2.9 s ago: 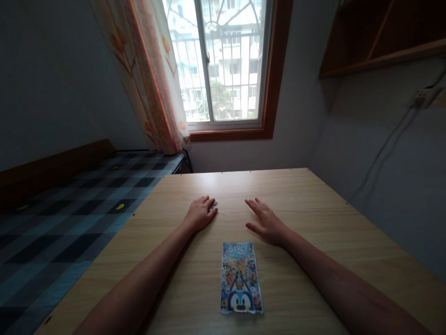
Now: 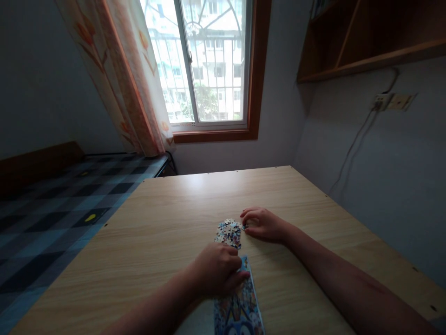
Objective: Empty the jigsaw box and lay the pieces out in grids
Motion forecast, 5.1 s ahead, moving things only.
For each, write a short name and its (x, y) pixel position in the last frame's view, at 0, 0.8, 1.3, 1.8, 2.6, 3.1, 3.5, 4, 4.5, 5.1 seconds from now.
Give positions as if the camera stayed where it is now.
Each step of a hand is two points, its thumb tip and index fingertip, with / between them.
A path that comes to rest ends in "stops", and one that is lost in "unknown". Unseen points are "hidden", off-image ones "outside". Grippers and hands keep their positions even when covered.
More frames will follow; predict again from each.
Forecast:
dark patterned jigsaw piece: hidden hidden (236, 211) hidden hidden (185, 201) hidden hidden hidden (178, 195)
left hand: (246, 274)/(230, 278) (208, 220)/(211, 216) (217, 217)/(221, 216) (230, 213)/(232, 213) (191, 207)/(194, 207) (184, 206)/(186, 202) (184, 206)/(186, 200) (185, 204)/(183, 199) (185, 202)/(182, 195) (197, 209)/(199, 199)
right hand: (247, 230)/(244, 227) (250, 217)/(241, 214) (247, 218)/(236, 212) (251, 212)/(240, 205) (252, 204)/(254, 216) (257, 206)/(260, 219) (255, 205)/(256, 218) (247, 210)/(243, 218) (245, 218)/(233, 217) (244, 210)/(240, 206)

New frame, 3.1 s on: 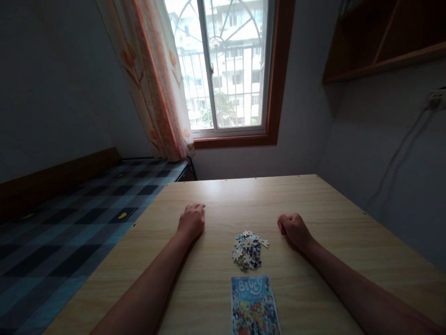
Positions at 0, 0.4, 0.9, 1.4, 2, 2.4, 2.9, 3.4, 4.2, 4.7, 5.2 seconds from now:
light blue jigsaw piece: hidden hidden hidden hidden hidden hidden (257, 222) (252, 223) (233, 216) (223, 212) (214, 206)
left hand: (202, 211)/(205, 207) (202, 211)/(204, 204) (204, 209)/(202, 203) (204, 207)/(201, 200) (216, 215)/(217, 205) (218, 214)/(218, 215) (232, 221)/(235, 221) (239, 227)/(246, 223) (241, 230)/(246, 225) (209, 213)/(214, 208) (220, 217)/(219, 213)
right hand: (279, 217)/(282, 233) (277, 217)/(277, 231) (268, 222)/(264, 229) (265, 229)/(252, 227) (264, 221)/(259, 215) (262, 219)/(258, 217) (262, 220)/(254, 218) (257, 222)/(254, 223) (264, 219)/(253, 219) (264, 220)/(256, 222) (264, 221)/(255, 224)

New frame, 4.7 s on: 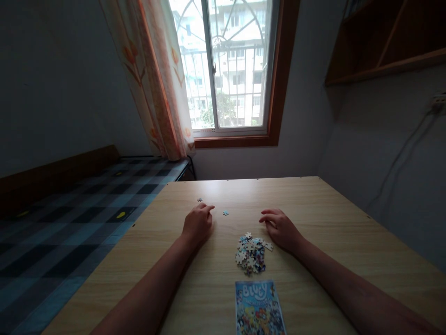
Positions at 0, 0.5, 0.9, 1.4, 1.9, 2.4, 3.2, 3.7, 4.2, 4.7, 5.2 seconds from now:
light blue jigsaw piece: (225, 213) (216, 206) (210, 202) (208, 200) (208, 200) (204, 201) (201, 201) (200, 200) (205, 199) stops
left hand: (211, 213)/(216, 209) (222, 218)/(221, 214) (210, 207)/(211, 203) (200, 207)/(200, 200) (202, 206)/(201, 200) (212, 207)/(207, 201) (211, 207)/(205, 201) (211, 206)/(204, 200) (220, 209)/(218, 213) (241, 234)/(245, 232) (242, 239)/(246, 237)
right hand: (268, 222)/(259, 224) (267, 223)/(258, 225) (267, 224)/(258, 226) (267, 225)/(258, 227) (267, 224)/(258, 227) (266, 225)/(258, 228) (266, 226)/(258, 227) (266, 225)/(258, 228) (264, 226)/(256, 226) (264, 231)/(255, 232) (258, 241)/(255, 238)

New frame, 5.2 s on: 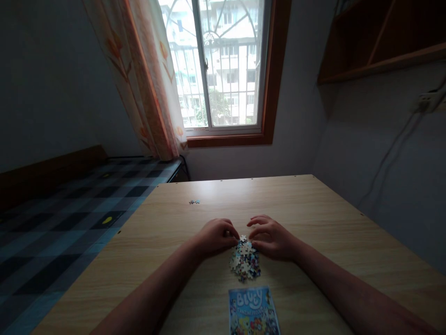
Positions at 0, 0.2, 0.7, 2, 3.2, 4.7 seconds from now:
blue jigsaw piece: hidden hidden hidden (259, 224) hidden (248, 220)
left hand: (236, 243)/(240, 241) (235, 242)/(239, 240) (235, 239)/(239, 238) (235, 242)/(234, 240) (232, 236)/(229, 236) (245, 231)/(248, 222)
right hand: (252, 245)/(249, 242) (253, 247)/(250, 245) (253, 243)/(252, 242) (263, 220)/(261, 221) (261, 225)/(251, 222) (254, 228)/(246, 223)

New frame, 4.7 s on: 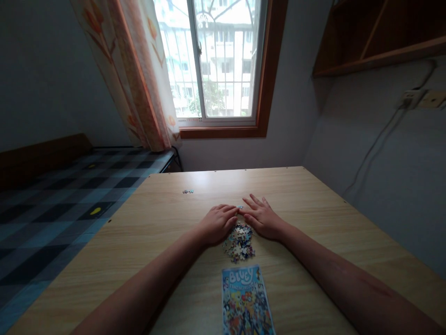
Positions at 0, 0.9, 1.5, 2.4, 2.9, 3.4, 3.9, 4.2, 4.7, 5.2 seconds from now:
blue jigsaw piece: (240, 207) (205, 202) (203, 197) (195, 193) stops
cream-backed jigsaw piece: (243, 216) (243, 216) (243, 216) (243, 216) (243, 216) (243, 214) (242, 212) (242, 214) (171, 196) (178, 193)
left hand: (237, 218)/(240, 210) (201, 202)/(201, 206) (215, 208)/(205, 199) (210, 201)/(201, 194) (210, 201)/(202, 193) (230, 211)/(234, 208) (240, 213)/(241, 210) (239, 212)/(239, 213) (168, 196)/(169, 197) (177, 197)/(179, 194)
right hand: (246, 215)/(238, 211) (256, 208)/(251, 207) (256, 210)/(250, 209) (253, 211)/(248, 212) (254, 211)/(247, 209) (246, 217)/(243, 216) (245, 211)/(245, 212) (244, 215)/(242, 212) (252, 211)/(246, 213) (253, 212)/(247, 213)

